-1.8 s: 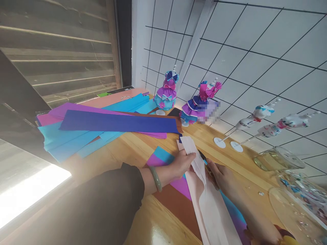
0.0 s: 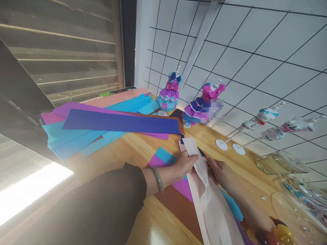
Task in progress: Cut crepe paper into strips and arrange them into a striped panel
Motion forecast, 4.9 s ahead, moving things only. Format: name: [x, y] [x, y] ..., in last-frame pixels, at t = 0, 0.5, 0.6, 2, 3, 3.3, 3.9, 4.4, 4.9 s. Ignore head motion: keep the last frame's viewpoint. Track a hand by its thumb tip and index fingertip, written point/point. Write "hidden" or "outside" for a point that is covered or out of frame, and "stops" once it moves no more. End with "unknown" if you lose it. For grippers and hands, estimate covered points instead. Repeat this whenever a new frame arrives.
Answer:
black and yellow snips: [208, 163] [206, 161] [206, 160] [204, 156] [202, 153] [202, 152] [200, 150] stops
right hand: [205, 155]/[213, 175] [204, 154]/[212, 174] [204, 154]/[212, 174] [203, 151]/[209, 169] [200, 148]/[206, 165] [199, 148]/[205, 164] [198, 147]/[203, 162] stops

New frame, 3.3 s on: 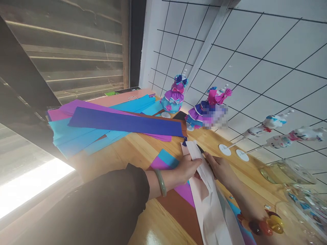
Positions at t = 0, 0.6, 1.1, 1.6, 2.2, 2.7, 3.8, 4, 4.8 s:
black and yellow snips: [206, 157] [204, 154] [203, 153] [203, 152] [203, 151] [205, 153] outside outside [272, 184]
narrow pale pink crepe strip: [208, 180] [208, 180] [208, 180] [208, 179] [208, 180] [208, 183] [187, 221] [183, 219] [179, 210]
folded pale pink crepe paper: [202, 208] [202, 208] [202, 208] [202, 208] [202, 208] [202, 208] outside outside [237, 173]
left hand: [204, 161]/[204, 161] [204, 162]/[204, 160] [204, 162]/[204, 160] [204, 162]/[205, 159] [204, 162]/[205, 158] [204, 163]/[205, 161] [199, 154]/[198, 157] [198, 153]/[199, 157] [203, 159]/[203, 162]
right hand: [203, 153]/[209, 169] [202, 151]/[207, 167] [202, 152]/[206, 167] [201, 149]/[207, 164] [201, 147]/[208, 163] [204, 147]/[208, 162] outside outside [259, 183]/[261, 179]

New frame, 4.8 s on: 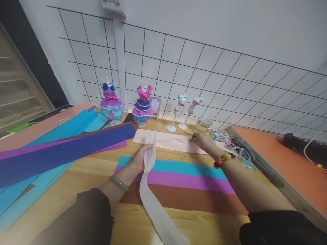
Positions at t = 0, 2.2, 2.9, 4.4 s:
black and yellow snips: [195, 137] hidden [278, 195] [278, 195]
narrow pale pink crepe strip: [148, 197] [156, 207] [168, 206] [178, 210]
folded pale pink crepe paper: [176, 142] [186, 148] stops
left hand: [153, 146]/[153, 149] [151, 145]/[152, 147] [139, 130]/[141, 132] [119, 194]/[113, 199]

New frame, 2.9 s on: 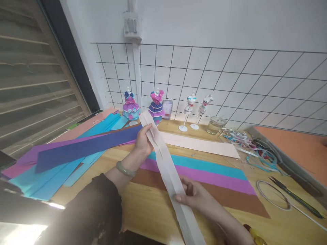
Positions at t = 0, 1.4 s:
narrow pale pink crepe strip: [172, 182] [185, 196]
left hand: [151, 125]/[152, 127] [136, 175]/[132, 180]
right hand: [176, 200]/[168, 176] [265, 215]/[271, 227]

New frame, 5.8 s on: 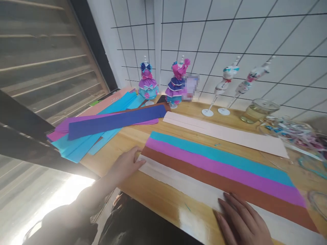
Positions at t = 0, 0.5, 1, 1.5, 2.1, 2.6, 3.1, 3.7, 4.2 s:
narrow pale pink crepe strip: [204, 195] [215, 197] stops
left hand: [144, 159]/[141, 152] [168, 195]/[174, 174] [167, 190]/[173, 172] [164, 179]/[171, 174] [160, 177]/[169, 176] [167, 184]/[170, 175] [171, 170]/[176, 159] [172, 148]/[177, 139] [168, 142]/[166, 133]

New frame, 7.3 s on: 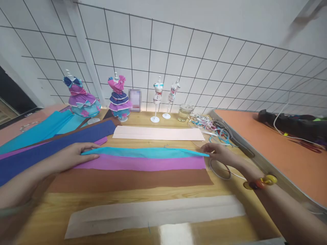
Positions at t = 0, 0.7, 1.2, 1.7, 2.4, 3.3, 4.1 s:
black and yellow snips: [235, 158] [235, 158] [235, 158] [235, 158] [238, 156] [208, 169] [207, 167]
blue, magenta and brown striped crepe panel: [143, 165] [138, 157] [135, 157] [135, 157] [135, 157] [131, 156] [129, 156]
left hand: [101, 153]/[102, 145] [102, 147]/[102, 142] [180, 172]/[179, 165] [193, 178]/[195, 164] [188, 173]/[183, 172] [187, 164]/[186, 168] [187, 164]/[187, 169]
right hand: [208, 156]/[203, 153] [210, 163]/[209, 164] [204, 162]/[197, 160] [205, 161]/[197, 158] [240, 159]/[238, 162] [202, 163]/[202, 172] [201, 163]/[200, 169]

